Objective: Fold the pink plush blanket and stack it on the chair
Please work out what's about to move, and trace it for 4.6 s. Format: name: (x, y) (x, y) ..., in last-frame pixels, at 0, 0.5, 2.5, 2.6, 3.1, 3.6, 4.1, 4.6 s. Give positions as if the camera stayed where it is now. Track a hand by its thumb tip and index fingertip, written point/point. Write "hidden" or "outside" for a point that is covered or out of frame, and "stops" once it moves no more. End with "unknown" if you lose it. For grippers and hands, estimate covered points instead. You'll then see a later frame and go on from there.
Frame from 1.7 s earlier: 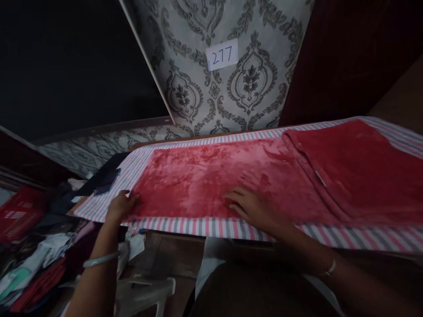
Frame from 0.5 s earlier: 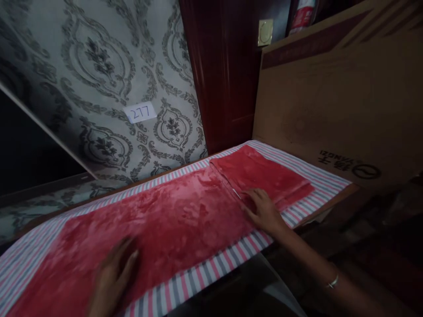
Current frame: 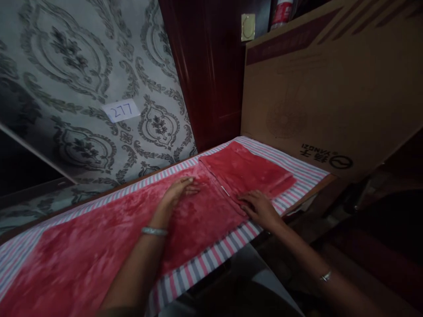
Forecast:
pink plush blanket: (188, 216) (197, 201) (198, 200) (200, 200) (201, 202) (175, 205) stops
right hand: (242, 201)/(236, 198) (244, 203)/(238, 199) (230, 210)/(227, 207) (228, 201)/(224, 191) (230, 236)/(220, 217) (229, 234)/(218, 218) (243, 205)/(236, 201) (241, 195)/(238, 196)

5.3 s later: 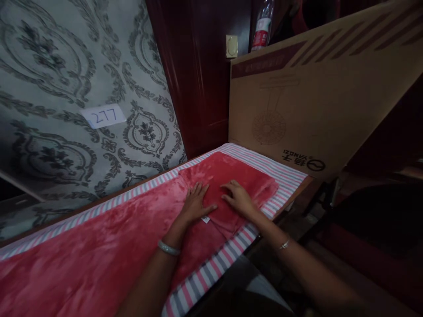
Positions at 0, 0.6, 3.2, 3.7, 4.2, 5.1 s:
pink plush blanket: (165, 218) (169, 214) (172, 233) (168, 233) (166, 233) (186, 221)
right hand: (223, 195)/(219, 190) (243, 234)/(241, 246) (248, 237)/(238, 233) (239, 240)/(229, 235) (224, 215)/(215, 213) (191, 202)/(187, 193)

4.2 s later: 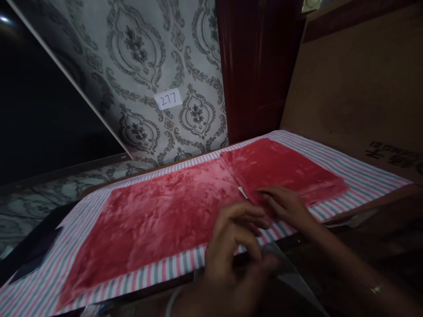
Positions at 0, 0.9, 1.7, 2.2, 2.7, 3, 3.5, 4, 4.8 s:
pink plush blanket: (208, 195) (223, 194) (216, 199) (211, 205) (226, 195) (229, 193) (235, 192) stops
right hand: (265, 194)/(255, 191) (230, 178)/(226, 170) (232, 183)/(228, 177) (232, 183)/(229, 176) (231, 181)/(227, 175) (231, 180)/(227, 173) stops

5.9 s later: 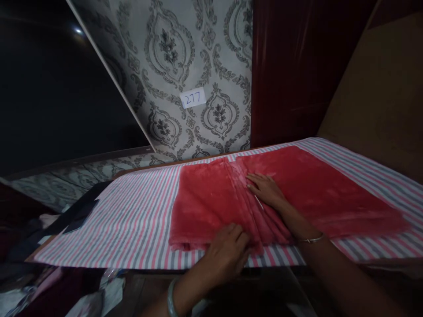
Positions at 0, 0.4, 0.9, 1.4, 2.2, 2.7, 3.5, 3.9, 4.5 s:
pink plush blanket: (254, 201) (258, 203) (253, 203) (252, 201) (250, 195) (253, 195) (253, 195) (252, 197) (255, 192)
left hand: (249, 250)/(252, 244) (186, 245)/(185, 227) (180, 253)/(175, 228) (176, 251)/(177, 230) (194, 250)/(197, 234) (236, 230)/(246, 224) (248, 241)/(257, 231) (211, 177)/(215, 173) unknown
right hand: (248, 185)/(244, 177) (253, 182)/(247, 175) (238, 197)/(242, 187) (241, 190)/(235, 179) (242, 197)/(239, 182) (246, 207)/(244, 193) (244, 213)/(243, 195) (247, 218)/(246, 195) (244, 218)/(236, 206)

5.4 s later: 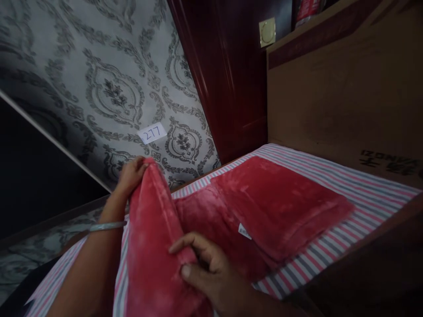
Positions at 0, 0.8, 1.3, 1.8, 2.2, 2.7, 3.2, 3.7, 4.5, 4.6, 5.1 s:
pink plush blanket: (228, 229) (239, 219) (237, 218) (239, 226) (233, 232) (239, 231) (239, 231) (232, 229) (241, 226) stops
left hand: (152, 167)/(151, 164) (203, 186)/(204, 187) (203, 185)/(205, 186) (190, 190)/(191, 184) (179, 237)/(177, 219) (193, 288)/(188, 257) (194, 306)/(199, 278) (174, 276)/(180, 260) (184, 248)/(185, 242) (184, 248)/(186, 243) (160, 307)/outside
right hand: (180, 275)/(169, 255) (237, 269)/(227, 263) (244, 264)/(232, 258) (244, 263)/(235, 256) (221, 252)/(212, 222) (217, 271)/(214, 234) (183, 214)/(184, 201) (188, 216)/(188, 204) stops

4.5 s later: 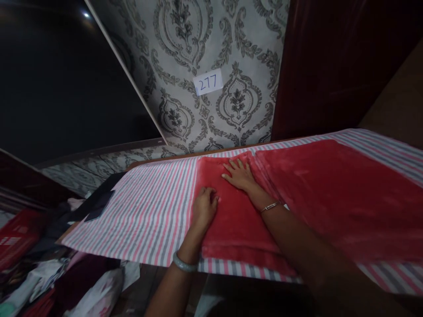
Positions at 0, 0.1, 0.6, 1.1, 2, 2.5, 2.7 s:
left hand: (215, 198)/(216, 193) (215, 198)/(217, 195) (197, 228)/(197, 237) (218, 219)/(222, 205) (235, 234)/(229, 203) (240, 248)/(231, 203) (239, 249)/(231, 205)
right hand: (222, 174)/(224, 165) (222, 174)/(224, 165) (222, 174)/(224, 165) (235, 172)/(229, 170) (256, 210)/(254, 214) (252, 244)/(249, 244) (245, 241)/(242, 236)

